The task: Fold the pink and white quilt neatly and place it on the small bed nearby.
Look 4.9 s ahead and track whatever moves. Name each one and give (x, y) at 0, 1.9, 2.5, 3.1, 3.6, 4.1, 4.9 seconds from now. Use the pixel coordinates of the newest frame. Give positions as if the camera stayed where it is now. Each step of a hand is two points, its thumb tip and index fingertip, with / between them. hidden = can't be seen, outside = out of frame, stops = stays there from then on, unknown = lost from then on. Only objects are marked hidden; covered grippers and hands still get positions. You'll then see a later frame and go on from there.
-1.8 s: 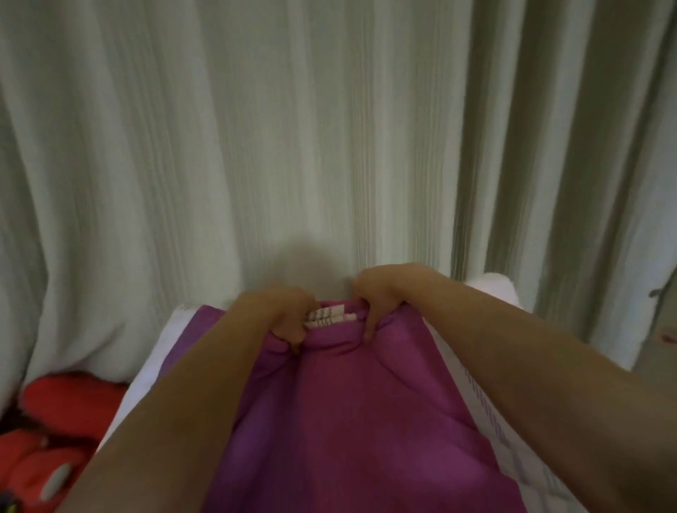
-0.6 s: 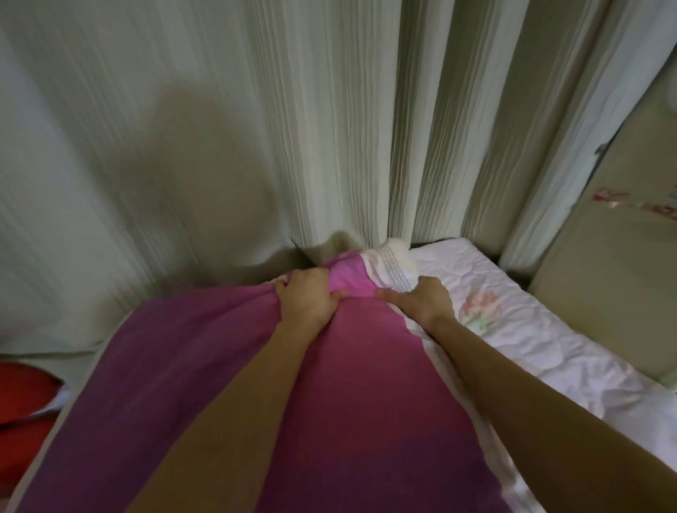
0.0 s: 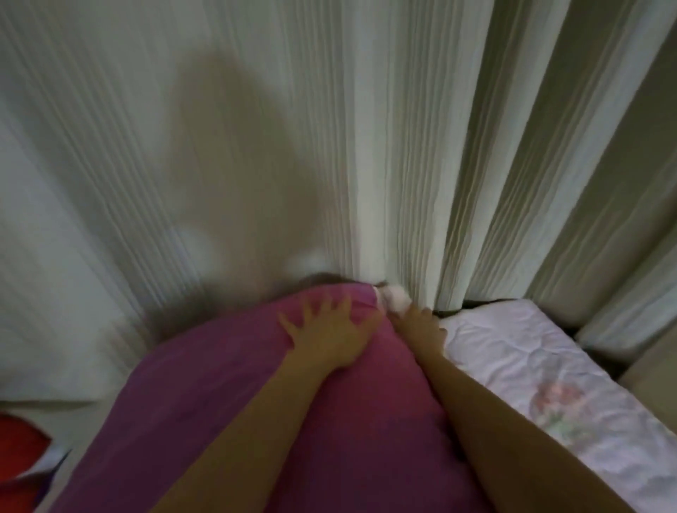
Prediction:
pink and white quilt: (301, 434) (292, 489) (304, 462) outside outside outside outside
left hand: (369, 311)/(339, 290) (127, 410)/(144, 419) (118, 408)/(129, 418) outside outside outside outside
right hand: (389, 313)/(411, 312) (134, 349)/(159, 345) (172, 354)/(195, 325) outside unknown

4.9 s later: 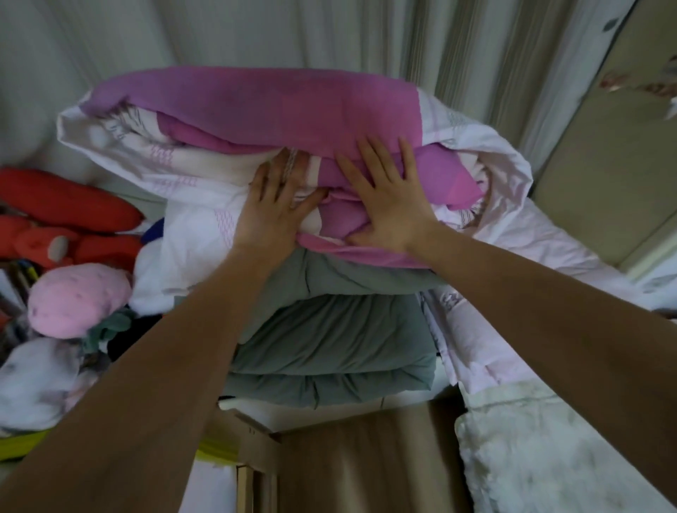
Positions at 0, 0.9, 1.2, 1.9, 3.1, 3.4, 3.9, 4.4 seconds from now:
pink and white quilt: (301, 148) (322, 154) (321, 161) (329, 199) (249, 229) (287, 213) (291, 229) (300, 205)
left hand: (308, 202)/(321, 177) (347, 197)/(339, 140) (350, 190)/(349, 157) (317, 305)/(343, 250) (246, 311)/(243, 318) (263, 133)/(246, 120) (294, 241)/(251, 224) (312, 169)/(286, 154)
right hand: (350, 236)/(345, 156) (407, 230)/(388, 200) (388, 311)/(384, 273) (358, 302)/(370, 226) (256, 295)/(266, 299) (325, 143)/(337, 128) (336, 230)/(359, 195) (320, 163)/(335, 143)

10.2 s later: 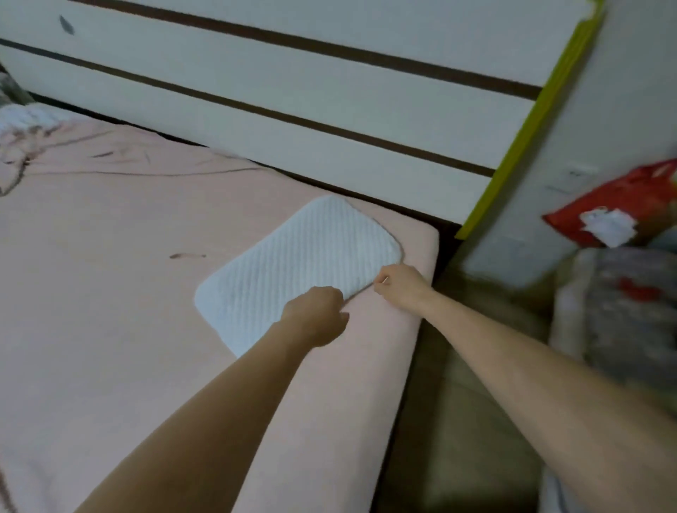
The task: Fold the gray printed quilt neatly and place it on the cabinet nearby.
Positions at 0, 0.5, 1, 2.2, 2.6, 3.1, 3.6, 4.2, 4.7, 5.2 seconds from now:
gray and white quilt with red hearts: (624, 328) (624, 328) (624, 328) outside outside outside outside outside outside outside
left hand: (347, 307)/(339, 300) outside outside outside unknown
right hand: (380, 282)/(379, 289) outside outside outside unknown

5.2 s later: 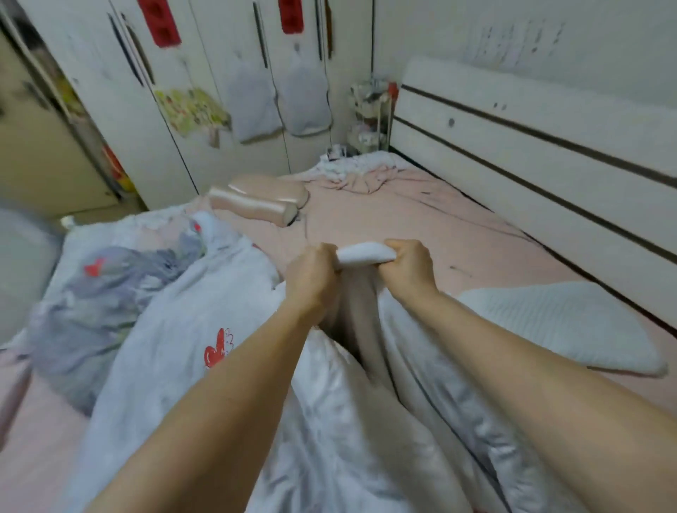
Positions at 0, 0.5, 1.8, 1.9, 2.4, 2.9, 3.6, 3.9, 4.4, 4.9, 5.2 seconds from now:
gray and white quilt with red hearts: (307, 391) (241, 346) (241, 376) (248, 370) (265, 372) (379, 273) (475, 315) (475, 315) (423, 310) (396, 321) (360, 342)
left hand: (333, 266)/(337, 265) (69, 191)/(49, 168) (428, 340)/(375, 314) (431, 315)/(366, 300) (428, 247)/(441, 245) (605, 144)/(604, 135) (584, 207)/(569, 210) (497, 219)/(481, 215) (461, 227)/(433, 264) (461, 249)/(463, 252) (466, 275)/(463, 286)
right hand: (380, 264)/(381, 272) (154, 186)/(148, 156) (395, 291)/(398, 283) (392, 276)/(391, 263) (465, 317)/(466, 277) (631, 175)/(623, 167) (637, 216)/(631, 218) (510, 215)/(508, 214) (493, 256)/(500, 255) (452, 237)/(461, 249) (434, 274)/(434, 281)

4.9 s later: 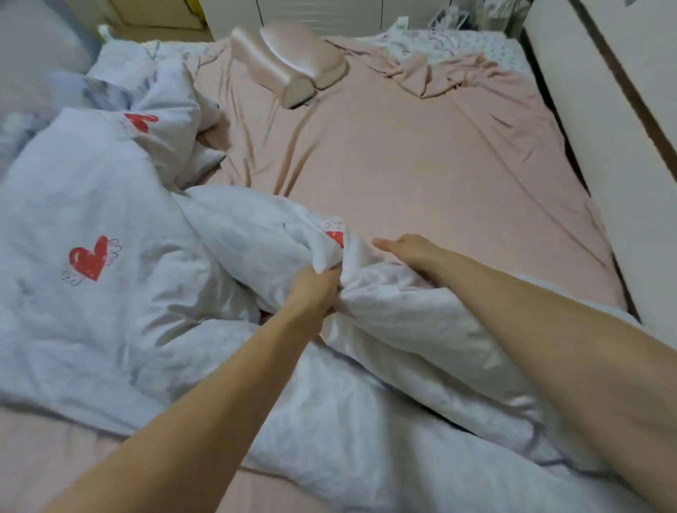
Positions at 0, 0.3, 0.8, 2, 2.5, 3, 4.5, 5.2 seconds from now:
gray and white quilt with red hearts: (243, 307) (196, 306) (167, 285) (134, 319) (205, 293) (227, 253) (149, 260) (98, 291)
left hand: (345, 265)/(349, 269) (308, 310)/(301, 322) (271, 185)/(267, 208) (205, 217)/(245, 269) (171, 254)/(179, 233) (303, 113)/(310, 111) outside outside
right hand: (371, 236)/(390, 259) (323, 276)/(326, 283) (292, 260)/(280, 251) (226, 273)/(237, 270) (359, 374)/(367, 322) (443, 222)/(442, 223) (77, 311)/(88, 276) outside/(7, 314)

